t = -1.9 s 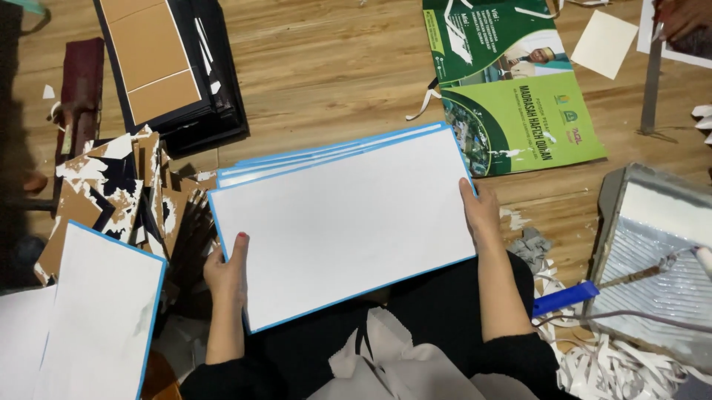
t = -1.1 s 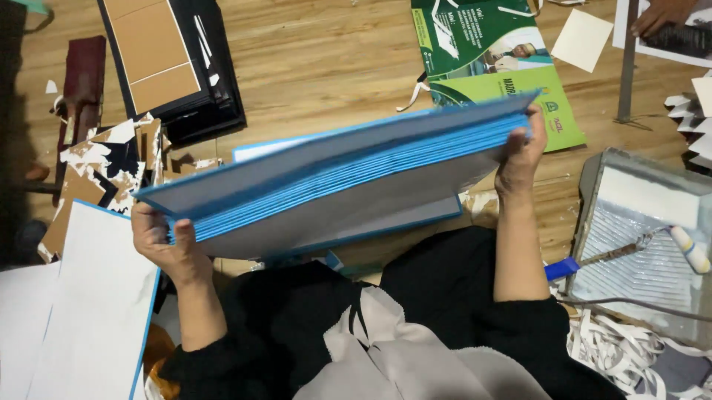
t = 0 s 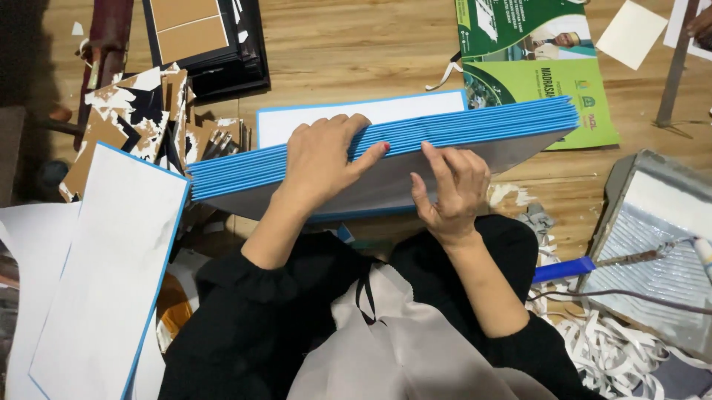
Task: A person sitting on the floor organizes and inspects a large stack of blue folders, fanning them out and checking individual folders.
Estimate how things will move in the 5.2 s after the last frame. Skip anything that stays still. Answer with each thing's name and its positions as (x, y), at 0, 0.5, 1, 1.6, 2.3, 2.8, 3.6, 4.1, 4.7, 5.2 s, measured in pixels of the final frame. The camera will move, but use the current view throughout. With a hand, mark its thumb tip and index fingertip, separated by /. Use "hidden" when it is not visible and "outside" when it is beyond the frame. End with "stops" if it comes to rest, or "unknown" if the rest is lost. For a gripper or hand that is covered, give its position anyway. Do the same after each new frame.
left hand: (385, 144)/(363, 128) (378, 141)/(361, 125) (371, 137)/(360, 122) (367, 135)/(361, 121) (361, 130)/(359, 119) (360, 127)/(360, 118) (356, 118)/(350, 130) (354, 117)/(356, 129) (355, 121)/(361, 127) (346, 114)/(355, 120)
right hand: (410, 174)/(422, 144) (412, 171)/(418, 146) (405, 175)/(417, 150) (401, 168)/(412, 139) (397, 163)/(407, 126) (395, 165)/(407, 126) (393, 159)/(404, 123) (392, 154)/(404, 113) (395, 159)/(404, 117) (386, 159)/(397, 114)

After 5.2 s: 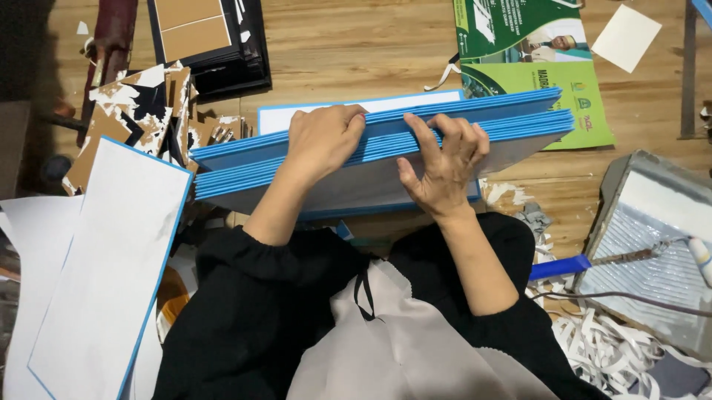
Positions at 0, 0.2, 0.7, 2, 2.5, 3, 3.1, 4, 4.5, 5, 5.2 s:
left hand: (355, 116)/(363, 123) (358, 113)/(363, 123) (358, 111)/(360, 131) (352, 115)/(359, 132) (356, 115)/(360, 132) (373, 174)/(366, 117) (366, 172)/(359, 118) (337, 171)/(308, 132) (259, 194)/(210, 157) (261, 189)/(241, 174) (254, 192)/(239, 180)
right hand: (393, 159)/(404, 116) (395, 153)/(406, 113) (392, 160)/(409, 117) (392, 148)/(403, 103) (395, 148)/(406, 114) (396, 147)/(410, 110) (395, 146)/(411, 103) (509, 121)/(518, 89) (563, 108)/(577, 80) (569, 127)/(554, 95) (573, 136)/(563, 104)

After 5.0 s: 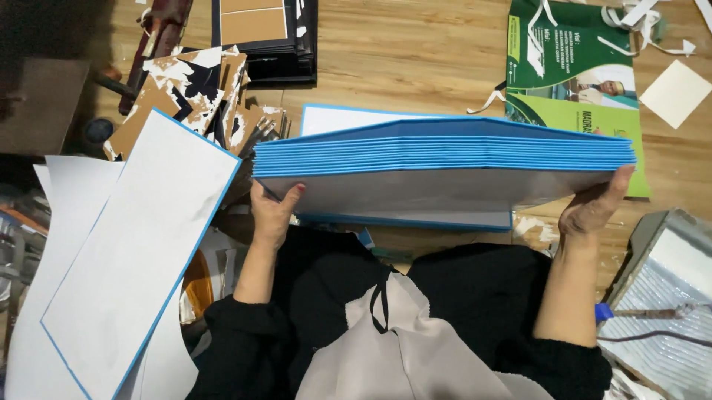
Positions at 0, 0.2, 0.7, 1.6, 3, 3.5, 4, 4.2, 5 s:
stack of blue folders with white lining: (434, 170) (435, 173) (430, 175) (419, 183) (410, 182) (407, 196) (413, 192) (415, 193) (415, 136)
left hand: (302, 187)/(283, 170) (293, 189)/(276, 175) (269, 193)/(263, 182) (246, 185)/(250, 177) (268, 198)/(268, 194) (272, 215)/(275, 209) (276, 214)/(283, 214) (272, 210)/(279, 211) (299, 125)/(282, 145)
right hand: (630, 171)/(613, 135) (629, 179)/(617, 144) (638, 182)/(629, 157) (618, 196)/(622, 181) (593, 201)/(574, 195) (599, 213)/(580, 207) (601, 207)/(581, 204) (602, 213)/(587, 205) (548, 142)/(540, 158)

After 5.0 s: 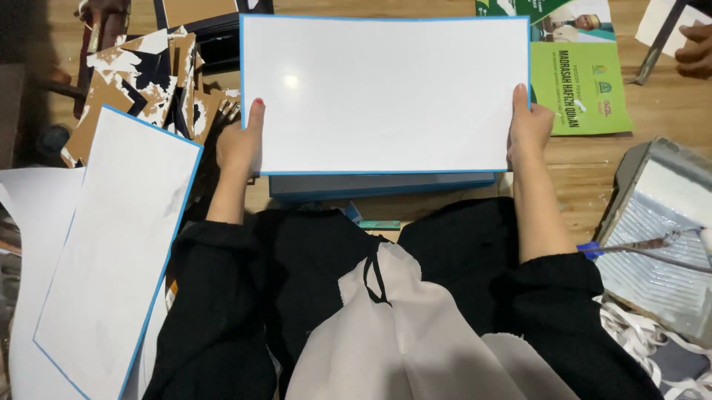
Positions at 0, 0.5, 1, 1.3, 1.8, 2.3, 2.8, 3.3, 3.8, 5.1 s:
stack of blue folders with white lining: (385, 96) (376, 129) (377, 132) stops
left hand: (261, 100)/(249, 125) (270, 140)/(256, 162) (271, 142)/(256, 164) (280, 146)/(246, 148) (379, 169)/(355, 137) (356, 161)/(346, 133) (417, 173)/(415, 144) (414, 171)/(412, 141) (400, 168)/(388, 132) (416, 181)/(386, 129)
right hand: (522, 85)/(516, 105) (487, 113)/(497, 129) (485, 117)/(501, 128) (487, 117)/(501, 127) (502, 105)/(511, 102) (393, 149)/(409, 120) (486, 131)/(510, 126) (481, 93)/(492, 81) (426, 96)/(438, 75) (503, 115)/(507, 105)

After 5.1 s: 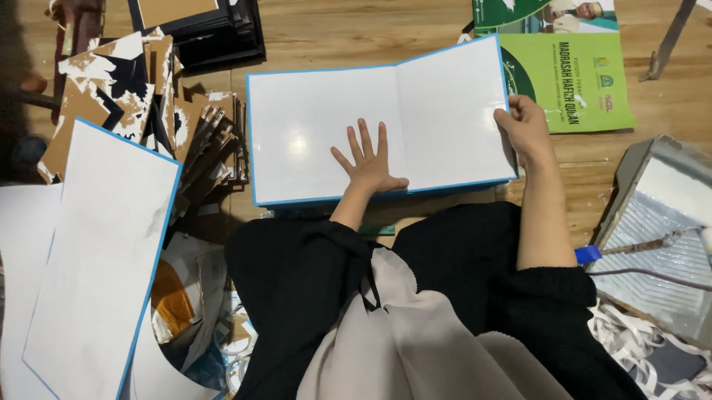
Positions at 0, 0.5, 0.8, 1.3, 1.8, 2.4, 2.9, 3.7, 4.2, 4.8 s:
left hand: (410, 181)/(379, 126) (399, 171)/(390, 134) (403, 173)/(390, 138) (405, 187)/(397, 155) (403, 203)/(398, 176) (354, 198)/(330, 166) (259, 177)/(241, 170) (250, 172)/(240, 161) (297, 145)/(288, 129) (251, 162)/(251, 156)
right hand: (500, 112)/(504, 102) (489, 103)/(490, 88) (480, 104)/(487, 82) (474, 102)/(481, 82) (448, 102)/(455, 74) (437, 101)/(445, 67) (375, 170)/(378, 135) (356, 187)/(362, 152) (372, 184)/(370, 153) (335, 173)/(344, 136)

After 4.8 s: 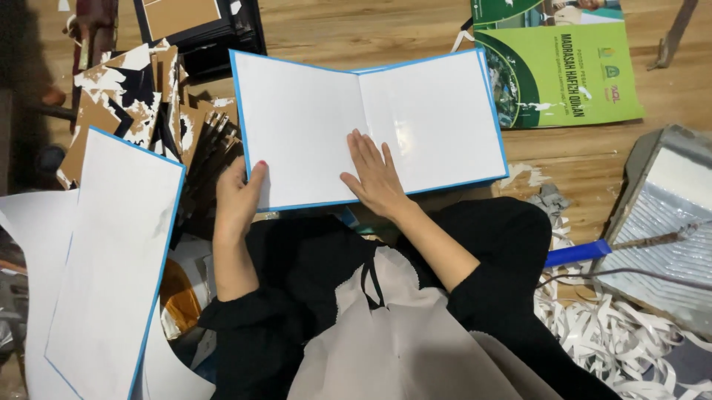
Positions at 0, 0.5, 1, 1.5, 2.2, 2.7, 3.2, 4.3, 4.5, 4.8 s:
blue folder with white lining: (376, 134) (367, 133) (368, 129) (380, 126) (375, 133) (377, 134) (375, 109) (378, 107) (393, 107) (399, 136)
left hand: (260, 165)/(260, 160) (289, 157)/(297, 163) (312, 146)/(310, 139) (394, 145)/(370, 120) (265, 186)/(252, 170) (287, 163)/(280, 148) (383, 148)/(370, 125) (405, 177)/(371, 132) (368, 172)/(362, 133) (319, 135)/(332, 120)
right hand: (343, 174)/(351, 137) (341, 182)/(349, 145) (363, 195)/(354, 163) (363, 223)/(357, 180) (487, 154)/(507, 142) (499, 144)/(512, 125) (392, 162)/(398, 125) (396, 193)/(396, 129) (375, 200)/(388, 134) (445, 117)/(499, 78)

